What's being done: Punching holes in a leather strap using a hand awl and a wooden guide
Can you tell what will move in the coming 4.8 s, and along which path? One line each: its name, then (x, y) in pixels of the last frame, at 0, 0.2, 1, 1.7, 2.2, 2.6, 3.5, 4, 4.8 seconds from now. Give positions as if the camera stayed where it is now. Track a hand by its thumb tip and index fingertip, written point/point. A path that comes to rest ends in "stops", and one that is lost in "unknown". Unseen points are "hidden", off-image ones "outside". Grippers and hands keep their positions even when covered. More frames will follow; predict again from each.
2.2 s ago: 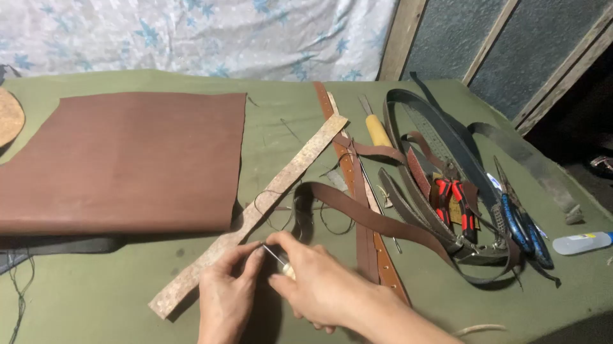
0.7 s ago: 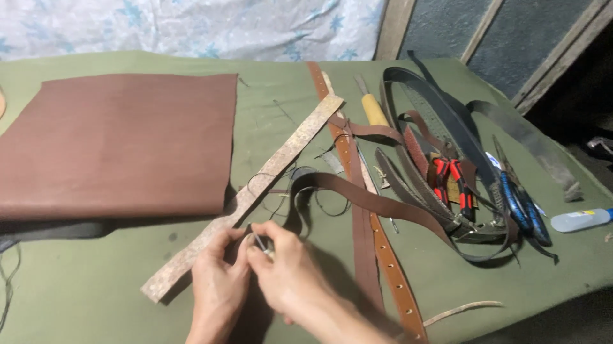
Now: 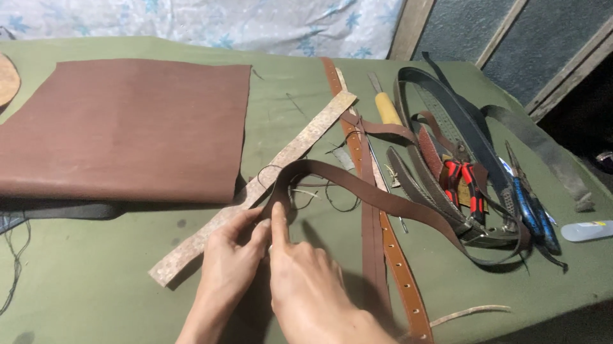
wooden-handled awl: hidden hidden hidden hidden (270, 251) (268, 250) (281, 248) (290, 246) (276, 247)
left hand: (267, 223)/(268, 212) (265, 216)/(267, 215) (254, 223)/(264, 220) (250, 217)/(261, 218) (256, 223)/(268, 232) (258, 227)/(268, 235) (256, 223)/(268, 233) (267, 239)/(276, 224) (257, 234)/(256, 216)
right hand: (293, 290)/(280, 203) (281, 261)/(282, 212) (254, 235)/(258, 211) (265, 238)/(273, 219) (270, 252)/(281, 275) (270, 261)/(283, 260) (264, 240)/(264, 266) (284, 258)/(303, 252) (269, 256)/(286, 259)

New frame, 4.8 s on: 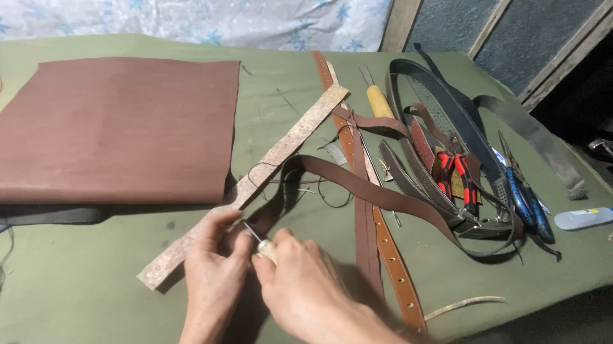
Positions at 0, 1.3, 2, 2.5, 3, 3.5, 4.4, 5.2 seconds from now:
wooden-handled awl: (265, 247) (265, 243) (268, 247) (280, 251) (290, 251) (286, 263) stops
long brown leather strap with dark backing: (370, 192) (374, 195) (371, 193) (370, 192) (365, 191) (360, 198) (358, 203) (357, 203)
left hand: (246, 234)/(245, 217) (249, 234)/(250, 236) (249, 233)/(252, 234) (247, 232)/(251, 225) (227, 225)/(233, 225) (234, 226)/(242, 228) (235, 227)/(244, 230) (234, 226)/(249, 221)
right hand: (258, 257)/(276, 259) (260, 243)/(268, 274) (264, 258)/(281, 250) (280, 262)/(294, 262) (273, 253)/(291, 267) (258, 267)/(302, 287) (259, 269)/(300, 287) (258, 273)/(301, 286)

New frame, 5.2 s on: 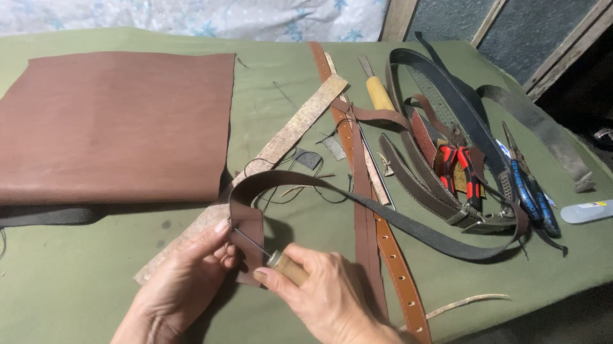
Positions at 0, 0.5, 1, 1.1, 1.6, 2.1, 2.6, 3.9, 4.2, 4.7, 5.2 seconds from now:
wooden-handled awl: (282, 263) (285, 259) (283, 253) (281, 250) (260, 236) (282, 252) (279, 261) (267, 253) (266, 248) (296, 281) (291, 283)
long brown leather strap with dark backing: (356, 198) (359, 198) (360, 198) (360, 199) (361, 200) (366, 202) stops
left hand: (229, 223)/(246, 218) (227, 230)/(234, 228) (241, 231)/(252, 232) (239, 229)/(250, 232) (245, 233)/(249, 229) (259, 230)/(260, 223) (253, 235)/(249, 228) (250, 238)/(250, 235) (246, 235)/(251, 237) (229, 225)/(223, 245) (215, 217)/(215, 245)
right hand: (255, 272)/(300, 284) (257, 266)/(306, 281) (264, 262)/(287, 277) (275, 260)/(286, 237) (260, 240)/(262, 247) (266, 262)/(264, 209) (272, 269)/(260, 230) (261, 260)/(268, 210) (267, 254)/(262, 218) (272, 242)/(261, 235) (267, 247)/(257, 236)

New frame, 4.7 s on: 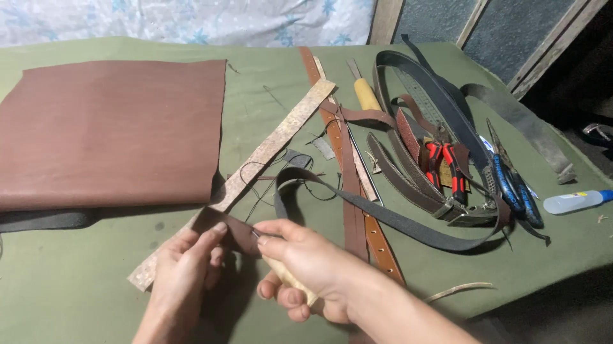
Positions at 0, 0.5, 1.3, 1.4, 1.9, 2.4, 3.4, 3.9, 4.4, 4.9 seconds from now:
wooden-handled awl: (285, 276) (281, 279) (279, 278) (278, 279) (278, 284) (277, 280) (250, 238) (244, 252) (245, 242) (241, 260)
left hand: (221, 225)/(215, 244) (206, 218)/(207, 245) (202, 220)/(205, 245) (202, 219)/(203, 246) (200, 221)/(201, 249) (203, 219)/(205, 249) (242, 238)/(236, 243) (243, 232)/(250, 227) (206, 210)/(230, 225) (210, 212)/(233, 205)
right hand: (261, 239)/(251, 234) (256, 244)/(247, 234) (255, 245)/(245, 237) (254, 247)/(245, 236) (253, 249)/(243, 239) (254, 246)/(244, 236) (246, 240)/(254, 220) (242, 270)/(255, 230) (238, 256)/(247, 252) (227, 268)/(234, 288)

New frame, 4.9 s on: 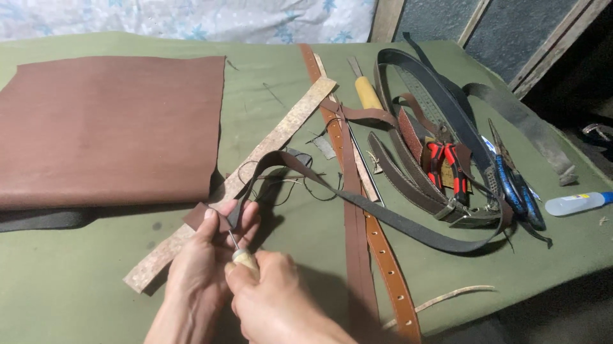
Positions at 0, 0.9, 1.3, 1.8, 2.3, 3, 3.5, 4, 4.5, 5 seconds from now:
wooden-handled awl: (243, 260) (250, 267) (261, 262) (243, 245) (294, 200) (312, 201) (310, 202) (300, 203) (262, 242) (239, 260)
long brown leather strap with dark backing: (352, 198) (354, 199) (355, 198) (353, 199) (353, 196) (357, 184) stops
left hand: (212, 210)/(235, 203) (200, 218)/(230, 204) (201, 219)/(212, 227) (201, 220)/(226, 213) (226, 223)/(238, 226) (215, 227)/(229, 222) (205, 224)/(221, 213) (229, 227)/(231, 206) (224, 227)/(229, 215) (218, 223)/(231, 220)
right hand: (230, 268)/(237, 289) (235, 281)/(247, 273) (251, 275)/(257, 275) (231, 257)/(241, 263) (268, 196)/(284, 189) (300, 212)/(301, 194) (298, 213)/(297, 198) (287, 214)/(290, 194) (242, 251)/(245, 257) (230, 257)/(231, 265)

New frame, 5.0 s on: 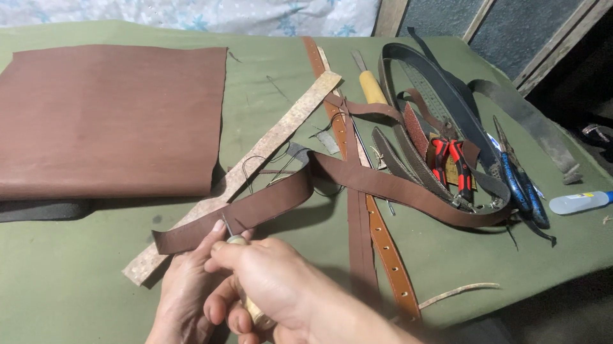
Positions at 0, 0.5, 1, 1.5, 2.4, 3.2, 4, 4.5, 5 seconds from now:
wooden-handled awl: (239, 258) (239, 257) (240, 267) (244, 285) (254, 257) hidden hidden (258, 250) (260, 245)
left hand: (217, 219)/(230, 217) (219, 219)/(236, 227) (224, 214)/(244, 233) (226, 222)/(224, 257) (235, 229)/(235, 235) (244, 241)/(251, 221) (243, 251)/(257, 224) (244, 229)/(248, 206) (222, 221)/(242, 209)
right hand: (229, 254)/(231, 263) (224, 259)/(225, 269) (217, 258)/(216, 271) (217, 241)/(207, 261) (219, 227)/(221, 240) (264, 253)/(266, 244) (269, 257)/(276, 256) (247, 254)/(259, 247) (242, 250)/(270, 196)

